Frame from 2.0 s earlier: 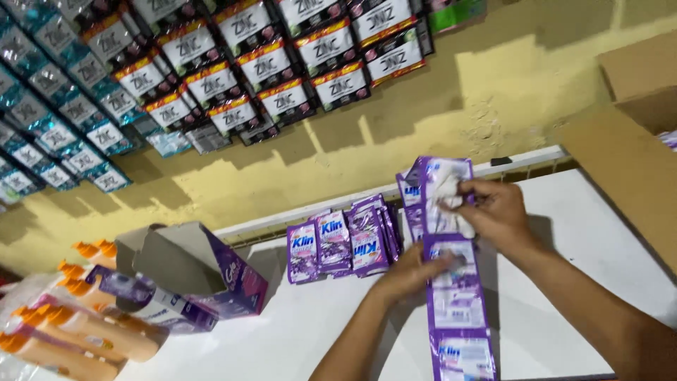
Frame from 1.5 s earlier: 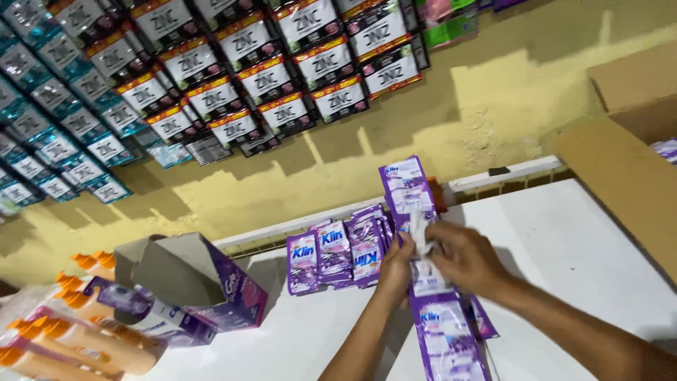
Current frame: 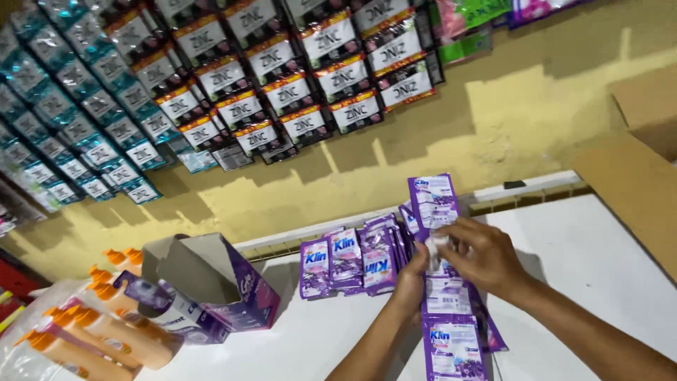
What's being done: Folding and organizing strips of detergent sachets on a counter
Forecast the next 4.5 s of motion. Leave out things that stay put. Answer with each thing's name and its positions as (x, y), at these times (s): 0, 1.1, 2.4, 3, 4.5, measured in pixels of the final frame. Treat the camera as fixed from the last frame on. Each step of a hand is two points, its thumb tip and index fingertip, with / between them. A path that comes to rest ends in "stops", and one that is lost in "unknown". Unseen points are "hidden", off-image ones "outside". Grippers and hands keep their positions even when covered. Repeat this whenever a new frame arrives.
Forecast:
long strip of purple detergent sachets: (445, 288) (436, 290) (449, 303) (433, 289) (478, 296)
crumpled white wiping cloth: (437, 249) (432, 252) (429, 304) (428, 305) (486, 214)
left hand: (420, 239)/(454, 240) (404, 232)/(426, 234) (411, 241)/(446, 257) (404, 227)/(428, 227) (468, 265)/(479, 272)
right hand: (439, 245)/(436, 233) (434, 252)/(434, 246) (432, 291)/(426, 297) (426, 298)/(423, 294) (474, 210)/(471, 198)

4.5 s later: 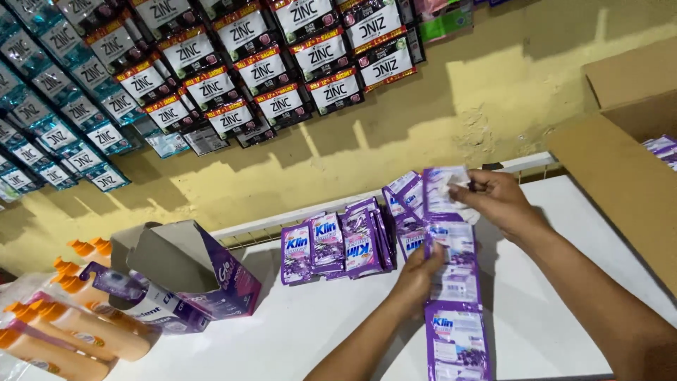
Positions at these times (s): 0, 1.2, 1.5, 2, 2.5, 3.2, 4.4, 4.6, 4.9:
long strip of purple detergent sachets: (454, 275) (434, 293) (430, 280) (433, 291) (429, 288) (435, 278) (435, 286) (432, 275) (430, 287)
crumpled white wiping cloth: (461, 195) (416, 239) (417, 252) (411, 269) (412, 265) (428, 208) (415, 261) (418, 230) (416, 261)
left hand: (444, 245)/(454, 251) (402, 227)/(412, 220) (407, 222)/(416, 213) (391, 214)/(403, 217) (383, 203)/(418, 227) (411, 219)/(421, 237) (390, 220)/(403, 221) (395, 218)/(403, 217) (387, 212)/(400, 208)
right hand: (451, 191)/(448, 180) (413, 259)/(400, 228) (426, 253)/(414, 249) (417, 267)/(411, 268) (418, 262)/(403, 259) (438, 216)/(425, 201) (419, 257)/(407, 256) (426, 234)/(413, 224) (426, 266)/(414, 257)

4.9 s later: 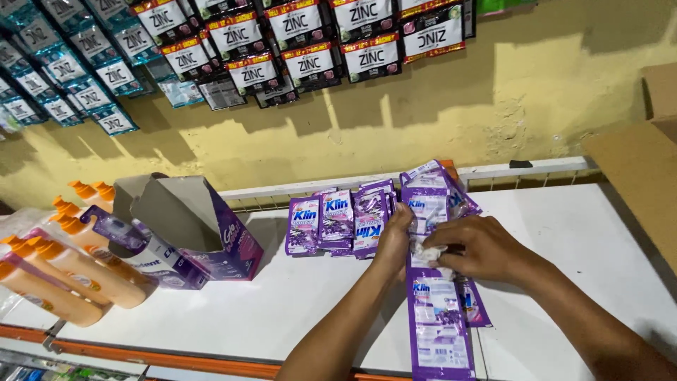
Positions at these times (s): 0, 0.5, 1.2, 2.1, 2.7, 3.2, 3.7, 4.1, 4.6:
long strip of purple detergent sachets: (435, 282) (434, 287) (425, 275) (449, 265) (439, 266) (434, 254) (436, 263) stops
crumpled white wiping cloth: (427, 254) (426, 263) (430, 233) (465, 196) (446, 228) (442, 227) (447, 230) stops
left hand: (404, 199)/(415, 197) (400, 203)/(416, 210) (385, 198)/(401, 197) (448, 220)/(453, 234) (425, 205)/(436, 218) (414, 206)/(443, 217) (416, 205)/(447, 214) (419, 206)/(444, 225) (419, 208)/(443, 224)
right hand: (437, 260)/(425, 249) (435, 270)/(419, 256) (427, 236)/(423, 220) (462, 199)/(469, 178) (447, 232)/(442, 223) (447, 229)/(441, 211) (451, 234)/(442, 217) (452, 242)/(442, 228) (456, 238)/(446, 222)

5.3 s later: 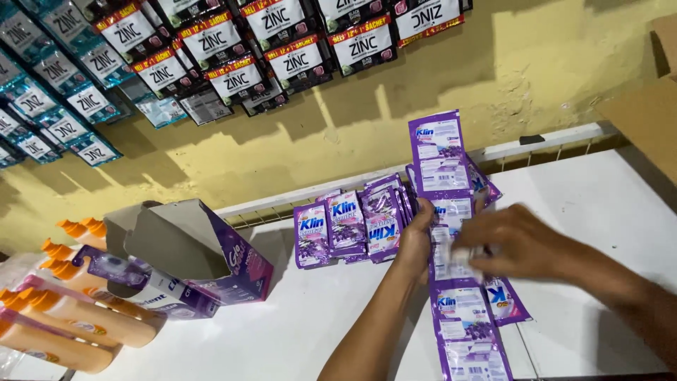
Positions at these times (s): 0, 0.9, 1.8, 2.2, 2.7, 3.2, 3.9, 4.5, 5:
long strip of purple detergent sachets: (453, 249) (468, 261) (455, 256) (455, 255) (463, 237) (479, 246) (459, 242) (469, 247) (477, 250)
crumpled white wiping cloth: (457, 255) (462, 231) (461, 227) (450, 231) (467, 222) (478, 198) (453, 255) (472, 213) (478, 200)
left hand: (421, 195)/(434, 201) (433, 198)/(468, 204) (421, 195)/(457, 201) (417, 192)/(455, 194) (426, 188)/(460, 191) (466, 212)/(475, 213) (433, 197)/(454, 195) (444, 204)/(483, 213) (455, 211)/(483, 202)
right hand: (464, 259)/(450, 252) (459, 238)/(454, 222) (473, 234)/(456, 220) (458, 244)/(449, 221) (467, 225)/(463, 203) (480, 199)/(475, 178) (459, 263)/(448, 259) (476, 213)/(469, 203) (478, 199)/(476, 186)

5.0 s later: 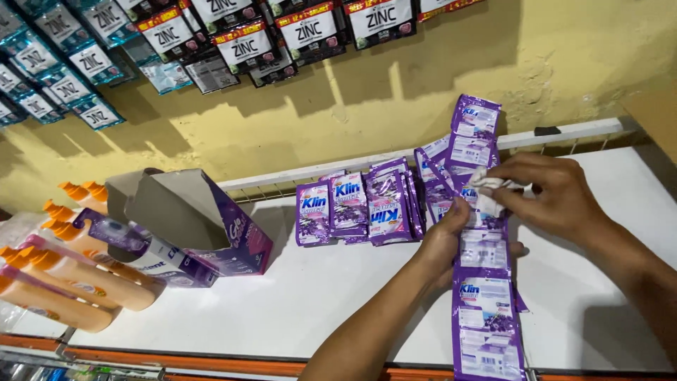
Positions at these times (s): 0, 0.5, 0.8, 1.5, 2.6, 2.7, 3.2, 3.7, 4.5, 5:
long strip of purple detergent sachets: (481, 241) (472, 240) (471, 240) (460, 246) (470, 236) (478, 237) (475, 240) (468, 240) stops
crumpled white wiping cloth: (488, 190) (484, 204) (482, 199) (460, 233) (479, 198) (489, 190) (474, 201) (467, 210) (479, 194) (473, 207)
left hand: (462, 200)/(492, 193) (441, 185)/(477, 204) (442, 187)/(476, 204) (427, 180)/(461, 192) (457, 190)/(475, 202) (460, 193)/(482, 197) (451, 193)/(480, 215) (442, 189)/(471, 209) (441, 186)/(470, 200) (441, 189)/(472, 203)
right hand: (488, 190)/(488, 176) (483, 213)/(475, 198) (482, 199)/(475, 187) (462, 236)/(450, 224) (482, 200)/(479, 184) (486, 187)/(486, 169) (477, 206)/(470, 191) (467, 216)/(459, 203) (480, 196)/(477, 182) (474, 210)/(467, 195)

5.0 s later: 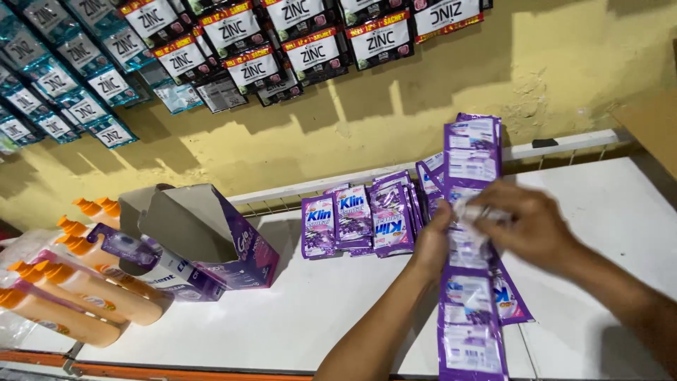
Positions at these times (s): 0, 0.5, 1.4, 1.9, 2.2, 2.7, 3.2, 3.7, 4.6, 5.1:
long strip of purple detergent sachets: (469, 250) (462, 241) (473, 236) (473, 238) (473, 240) (475, 229) (474, 219) (456, 225) (481, 198) (471, 191)
crumpled white wiping cloth: (473, 217) (473, 217) (469, 258) (468, 244) (471, 254) (462, 259) (458, 270) (468, 247) (490, 195) (456, 258)
left hand: (442, 200)/(472, 213) (436, 187)/(467, 194) (453, 197)/(454, 200) (443, 195)/(449, 198) (442, 197)/(462, 196) (444, 196)/(466, 199) (449, 197)/(473, 217) (427, 185)/(443, 190) (471, 211)/(467, 220) (442, 190)/(468, 199)
right hand: (474, 220)/(467, 205) (472, 219)/(474, 199) (477, 263)/(463, 256) (483, 246)/(473, 240) (480, 251)/(462, 250) (471, 256)/(453, 250) (462, 265)/(451, 267) (471, 245)/(464, 252) (477, 201)/(479, 179) (457, 258)/(446, 252)

